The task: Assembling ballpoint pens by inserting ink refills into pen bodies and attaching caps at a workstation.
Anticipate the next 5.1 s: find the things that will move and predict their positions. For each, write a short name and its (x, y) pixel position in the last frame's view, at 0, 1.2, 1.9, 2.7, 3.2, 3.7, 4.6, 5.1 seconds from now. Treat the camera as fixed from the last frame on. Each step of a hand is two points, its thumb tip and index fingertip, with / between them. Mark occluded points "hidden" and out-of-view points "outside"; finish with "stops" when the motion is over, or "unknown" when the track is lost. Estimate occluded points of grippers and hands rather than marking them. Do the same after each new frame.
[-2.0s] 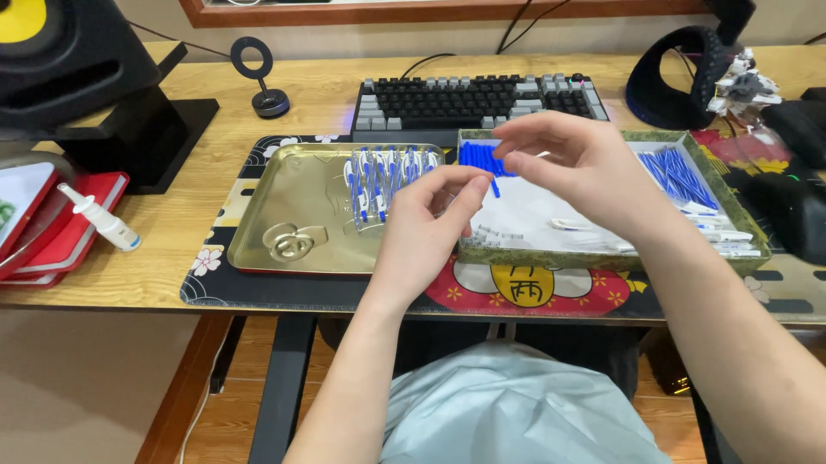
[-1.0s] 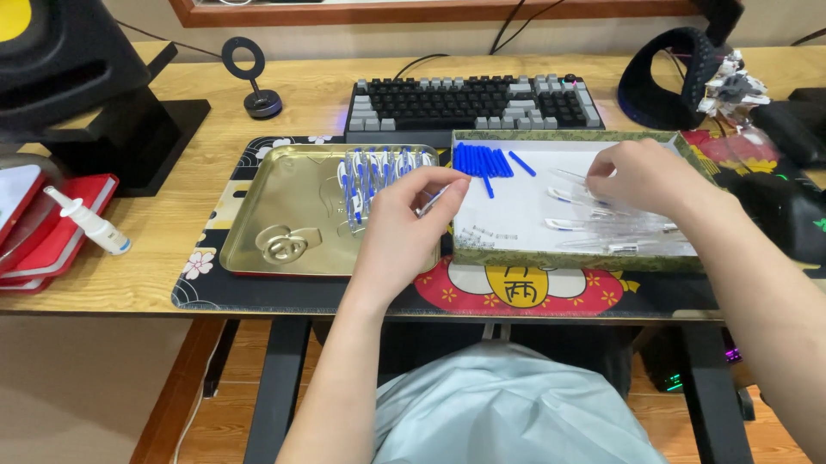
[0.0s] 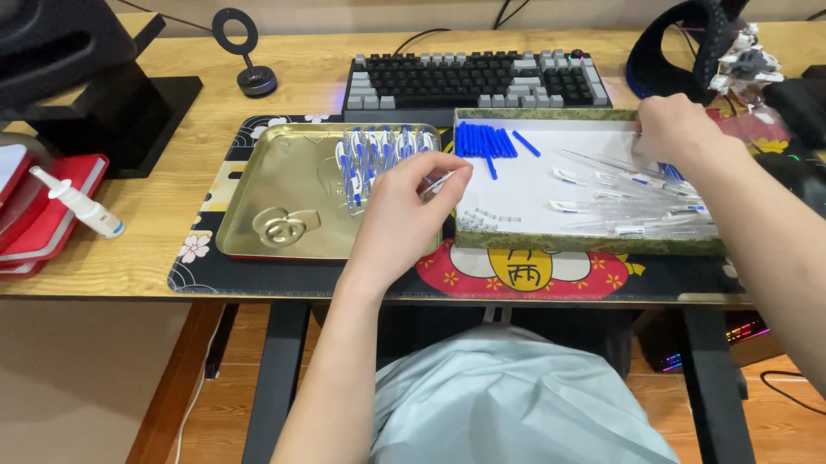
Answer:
clear pen barrel with white clip: (436, 184) (457, 192) (468, 202) (456, 185) (449, 183) (448, 184) (354, 188) (359, 193)
thin blue ink refill: hidden (492, 179) (502, 196) (510, 161) (451, 182) hidden hidden hidden
left hand: (466, 172)/(472, 171) (487, 185)/(493, 183) (496, 200)/(499, 205) (484, 180)/(491, 176) (480, 174)/(486, 169) (475, 178)/(480, 166) (372, 183)/(374, 188) (379, 190)/(376, 189)
right hand: (654, 148)/(644, 141) (514, 180)/(506, 179) (521, 181)/(506, 182) (544, 137)/(530, 144) (528, 145)/(519, 151) (486, 194)/(483, 189) (622, 130)/(618, 135) (547, 124)/(544, 125)

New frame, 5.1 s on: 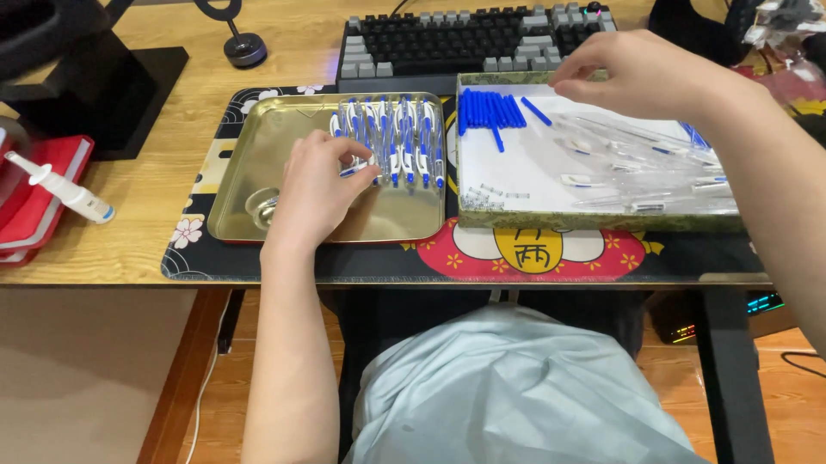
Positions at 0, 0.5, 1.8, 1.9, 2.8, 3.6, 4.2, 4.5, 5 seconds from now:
clear pen barrel with white clip: (354, 169) (316, 172) stops
left hand: (375, 165)/(372, 164) (450, 54)/(432, 29) (432, 69)/(410, 31) (433, 71)/(411, 32) (427, 71)/(411, 36) (403, 76)/(374, 13) (400, 73)/(362, 27) (400, 74)/(361, 31) (395, 73)/(361, 37)
right hand: (560, 87)/(556, 88) (481, 38)/(471, 11) (503, 39)/(489, 33) (502, 37)/(490, 33) (497, 42)/(484, 31) (486, 41)/(459, 36) (501, 34)/(480, 26) (511, 36)/(487, 22) (507, 35)/(489, 20)

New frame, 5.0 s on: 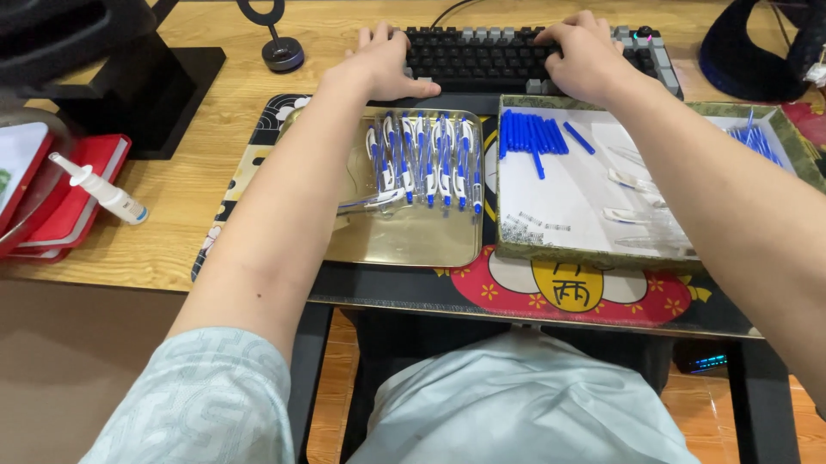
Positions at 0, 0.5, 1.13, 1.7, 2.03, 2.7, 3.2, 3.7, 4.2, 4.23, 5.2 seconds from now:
left hand: (438, 89)/(405, 48) (427, 86)/(404, 49) (414, 83)/(402, 71) (414, 84)/(399, 69) (429, 84)/(409, 61) (453, 88)/(431, 35) (459, 88)/(441, 51) (450, 86)/(419, 35) (473, 89)/(441, 33) (474, 89)/(443, 33) (499, 123)/(497, 38)
right hand: (557, 56)/(538, 38) (548, 56)/(531, 41) (499, 61)/(488, 48) (496, 62)/(477, 49) (526, 57)/(505, 52) (505, 52)/(496, 44) (515, 56)/(501, 29) (558, 43)/(540, 19) (546, 52)/(525, 32) (548, 52)/(527, 30) (792, 91)/(782, 76)

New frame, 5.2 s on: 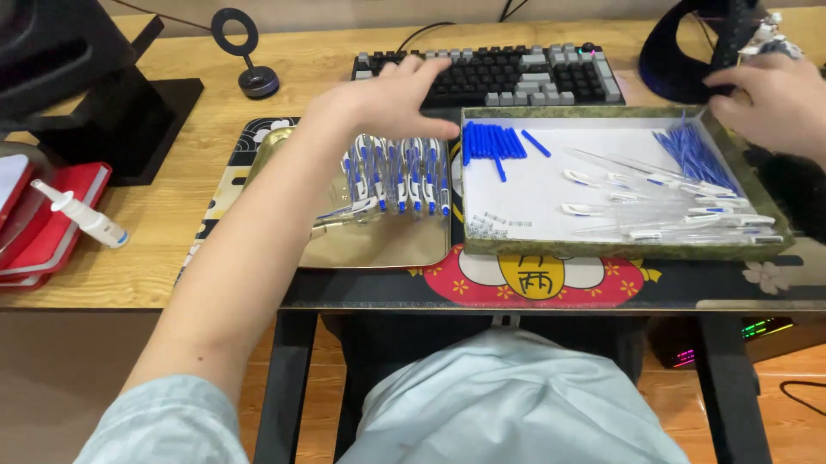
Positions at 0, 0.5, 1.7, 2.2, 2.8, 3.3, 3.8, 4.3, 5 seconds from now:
clear pen barrel with white clip: (342, 214) (342, 214) (342, 214) (359, 216) (334, 222) (340, 226) (383, 171) (422, 172) (425, 167)
left hand: (455, 132)/(449, 58) (522, 286)/(545, 175) (504, 264)/(502, 211) (373, 239)/(373, 227) (282, 204)/(299, 193) (347, 235)/(348, 226) (377, 186)/(377, 175) (414, 191)/(415, 179) (416, 188)/(418, 176)
right hand: (717, 93)/(708, 81) (787, 159)/(812, 123) (597, 208)/(587, 209) (575, 205)/(564, 203) (583, 210)/(573, 209) (578, 207)/(570, 206) (582, 210)/(575, 210) (569, 214)/(558, 216) (711, 159)/(728, 180)

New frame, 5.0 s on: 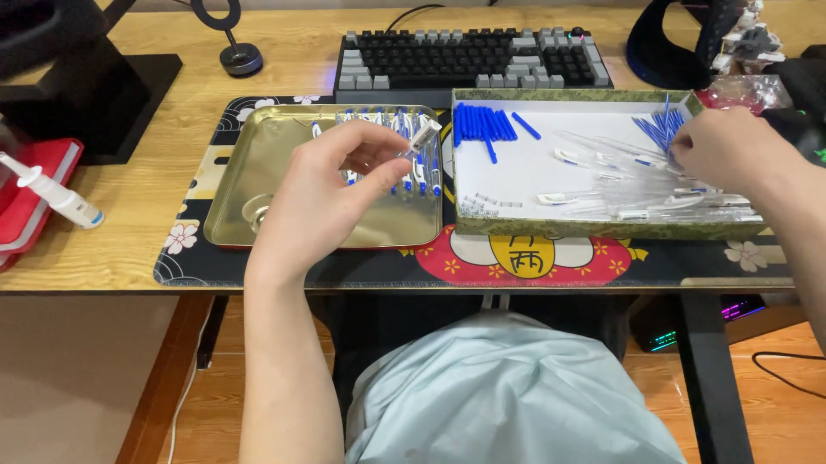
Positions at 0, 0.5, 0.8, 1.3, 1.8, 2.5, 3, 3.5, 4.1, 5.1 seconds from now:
clear pen barrel with white clip: (416, 143) (411, 130) (411, 128) (388, 117) (358, 109) (391, 121) (404, 126) (500, 175) (521, 210) (530, 213)
blue plastic pen plunger: (525, 125) (525, 125) (525, 125) (525, 125) (525, 125) (514, 120) (521, 117) (585, 125) (646, 181) (608, 186)
left hand: (407, 163)/(409, 152) (404, 152)/(415, 123) (403, 150)/(415, 123) (383, 143)/(386, 114) (359, 133)/(359, 104) (392, 143)/(398, 104) (408, 151)/(411, 98) (513, 179)/(532, 149) (561, 199)/(558, 202) (567, 208)/(572, 201)
right hand: (691, 145)/(707, 164) (689, 153)/(681, 152) (677, 154)/(679, 151) (692, 112)/(693, 118) (615, 116)/(615, 122) (513, 130)/(523, 135) (536, 116)/(526, 120) (585, 122)/(567, 107) (615, 177)/(612, 181) (586, 190)/(571, 196)

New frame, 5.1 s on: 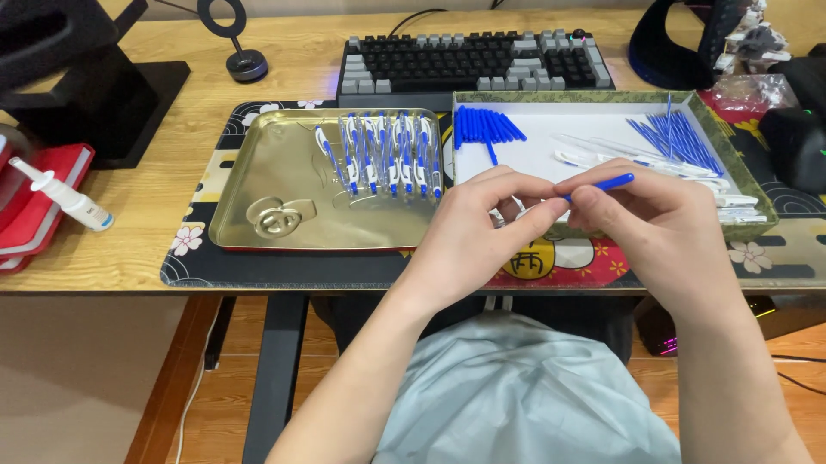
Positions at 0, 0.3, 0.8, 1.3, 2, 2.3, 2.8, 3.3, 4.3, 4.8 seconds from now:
clear pen barrel with white clip: (523, 214) (517, 207) (520, 213) (522, 213) (520, 212) (535, 198) (551, 203) (459, 143) (342, 141) (352, 129)
blue plastic pen plunger: (600, 187) (585, 174) (582, 185) (567, 194) (559, 197) (586, 177) (597, 199) (486, 134) hidden hidden
left hand: (558, 209)/(564, 202) (551, 197)/(555, 202) (556, 209)/(561, 205) (558, 207)/(563, 202) (556, 207)/(559, 201) (551, 210)/(551, 182) (548, 211)/(548, 202) (453, 156)/(458, 151) (346, 143)/(343, 160) (350, 132)/(350, 148)
right hand: (577, 191)/(563, 198) (614, 171)/(604, 152) (607, 177)/(603, 167) (574, 199)/(584, 198) (567, 209)/(562, 199) (591, 184)/(593, 175) (608, 183)/(572, 191) (612, 163)/(576, 159) (584, 181)/(557, 196) (580, 184)/(554, 199)

